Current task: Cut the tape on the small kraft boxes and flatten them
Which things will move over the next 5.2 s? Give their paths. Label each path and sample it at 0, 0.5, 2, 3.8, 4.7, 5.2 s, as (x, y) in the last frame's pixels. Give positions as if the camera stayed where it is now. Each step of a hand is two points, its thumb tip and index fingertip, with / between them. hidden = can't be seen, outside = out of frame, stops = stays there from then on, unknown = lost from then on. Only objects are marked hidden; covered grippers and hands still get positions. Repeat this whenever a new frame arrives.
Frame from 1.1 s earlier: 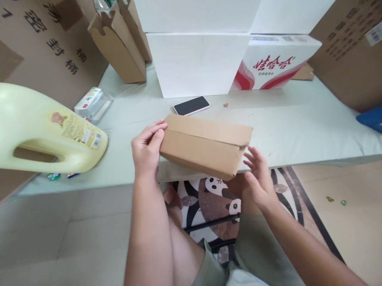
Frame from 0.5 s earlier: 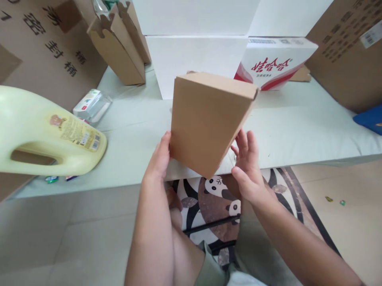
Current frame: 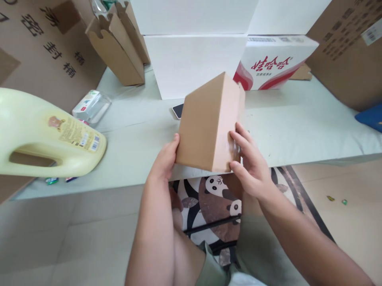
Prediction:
small taped kraft box: (210, 125) (209, 135) (203, 139) stops
white utility knife: hidden hidden (244, 147) hidden (250, 176) (252, 183)
right hand: (230, 162)/(228, 131) (226, 151)/(217, 141) (238, 158)/(239, 153) unknown

